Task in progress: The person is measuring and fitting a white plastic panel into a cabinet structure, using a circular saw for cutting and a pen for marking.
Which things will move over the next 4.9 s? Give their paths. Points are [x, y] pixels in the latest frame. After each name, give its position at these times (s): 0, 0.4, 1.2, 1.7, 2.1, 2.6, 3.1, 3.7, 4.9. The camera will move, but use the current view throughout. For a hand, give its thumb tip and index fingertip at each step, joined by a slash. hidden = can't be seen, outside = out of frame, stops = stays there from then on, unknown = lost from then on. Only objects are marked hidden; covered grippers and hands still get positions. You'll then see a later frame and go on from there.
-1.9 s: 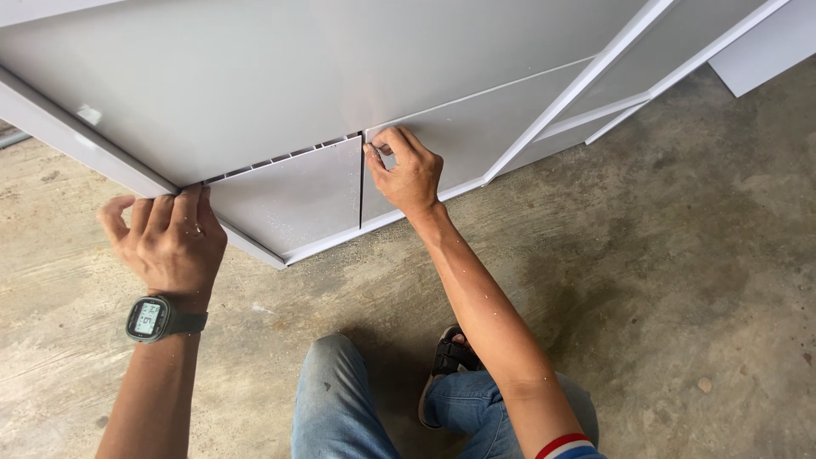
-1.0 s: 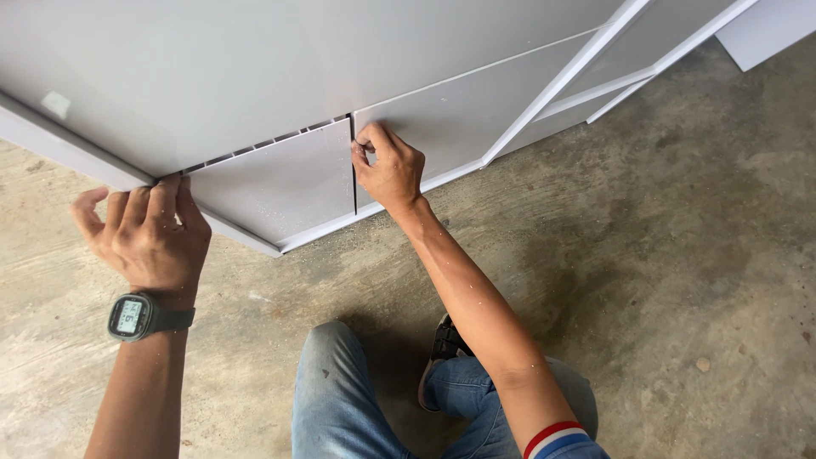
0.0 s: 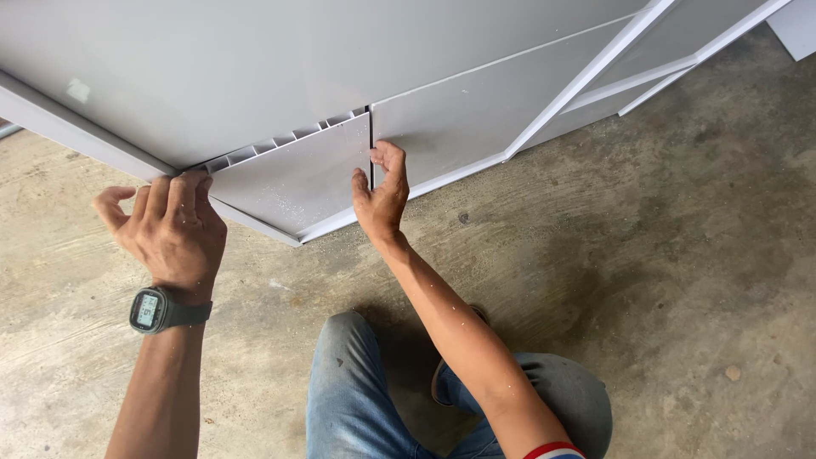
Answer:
narrow white hollow plastic panel: [301, 176] [296, 173] [294, 172] [301, 159] [309, 165] [320, 162] [342, 175] [319, 164] [300, 183]
left hand: [192, 189]/[200, 196] [185, 187]/[192, 185] [166, 196]/[184, 187] [187, 166]/[197, 170] [193, 174]/[205, 175] [214, 167]/[220, 165] [297, 201]/[290, 204] [302, 201]/[295, 222] [234, 227]/[259, 235]
right hand: [359, 167]/[376, 143] [365, 169]/[373, 145] [360, 166]/[363, 141] [368, 171]/[366, 119] [396, 175]/[375, 122] [391, 135]/[398, 94] [387, 138]/[402, 94] [378, 153]/[381, 119] [346, 135]/[365, 105]

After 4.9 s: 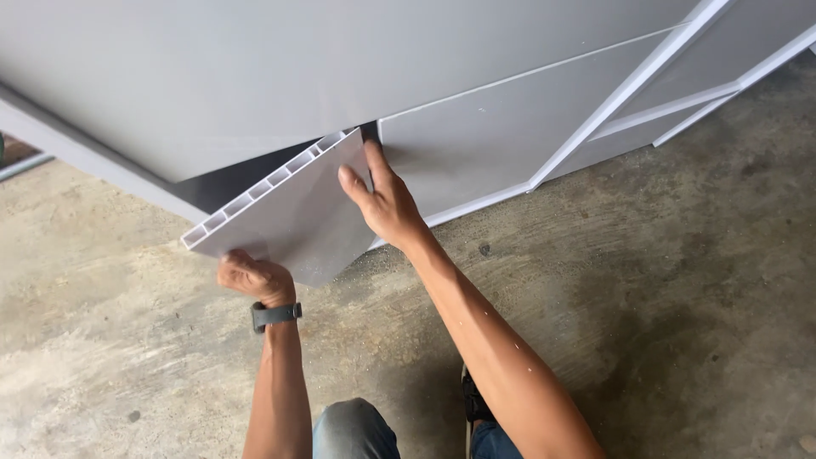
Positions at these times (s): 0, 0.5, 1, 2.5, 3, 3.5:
narrow white hollow plastic panel: [293, 214] [298, 267] [313, 394] outside outside hidden
left hand: [221, 258]/[251, 264] [198, 285]/[232, 276] [180, 336]/[224, 310] unknown
right hand: [342, 169]/[368, 135] [357, 223]/[359, 227] outside outside outside unknown

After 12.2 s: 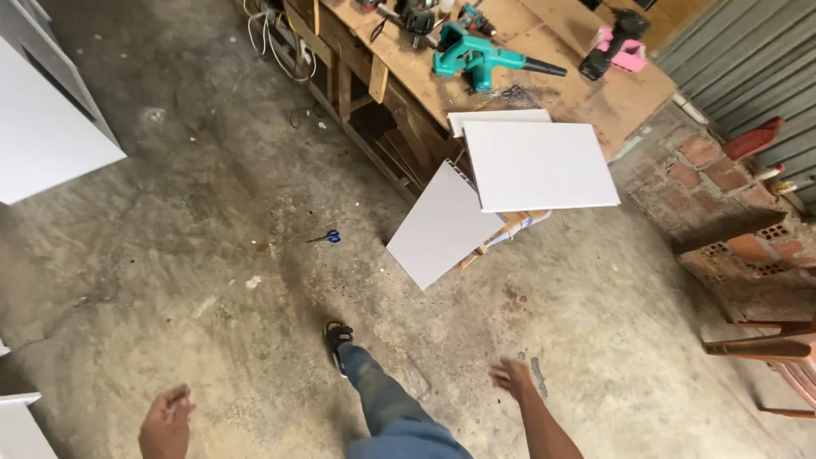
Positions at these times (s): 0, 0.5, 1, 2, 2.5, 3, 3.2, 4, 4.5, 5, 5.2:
wide white hollow plastic panel: [539, 164] [539, 164] [576, 167] [371, 36] [44, 121] outside outside outside outside outside outside
right hand: [503, 356]/[499, 357] [514, 243]/[506, 252] [543, 218]/[536, 217] [397, 157]/[385, 154] [208, 210]/[197, 225] [129, 300]/[131, 318] [110, 301]/[134, 312] outside [49, 406]/[48, 427] [61, 430]/[60, 439] [59, 433]/[62, 442]

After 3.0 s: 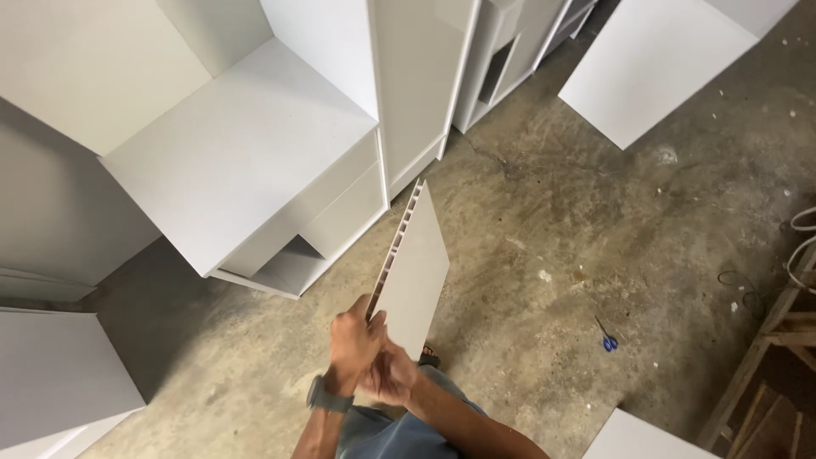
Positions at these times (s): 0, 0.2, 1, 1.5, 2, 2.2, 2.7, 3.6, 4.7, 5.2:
wide white hollow plastic panel: [411, 270] [376, 222] [289, 174] [250, 207] [251, 231] [259, 240] [267, 253] [268, 241] stops
left hand: [382, 315]/[376, 305] [347, 313]/[340, 294] [304, 287]/[307, 267] [277, 306]/[278, 286] [260, 306]/[261, 293] [253, 301]/[258, 289] [251, 287]/[240, 286] [224, 295]/[220, 286] [223, 290]/[222, 284] [218, 291]/[220, 287]
right hand: [386, 327]/[366, 342] [382, 314]/[376, 331] [379, 211]/[387, 195] [331, 231]/[320, 231] [318, 239]/[316, 232] [317, 236]/[316, 231] [314, 218]/[309, 232] [313, 213]/[304, 228] [315, 222]/[307, 241] [312, 224]/[312, 238]

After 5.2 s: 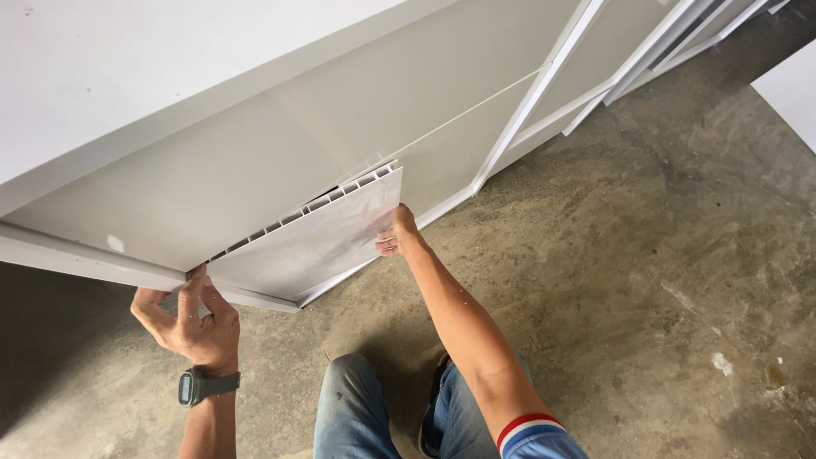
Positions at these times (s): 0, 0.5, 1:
left hand: [201, 278]/[206, 273] [212, 284]/[212, 269] [232, 308]/[222, 289]
right hand: [399, 199]/[390, 219] [414, 185]/[406, 189] [388, 184]/[402, 166]

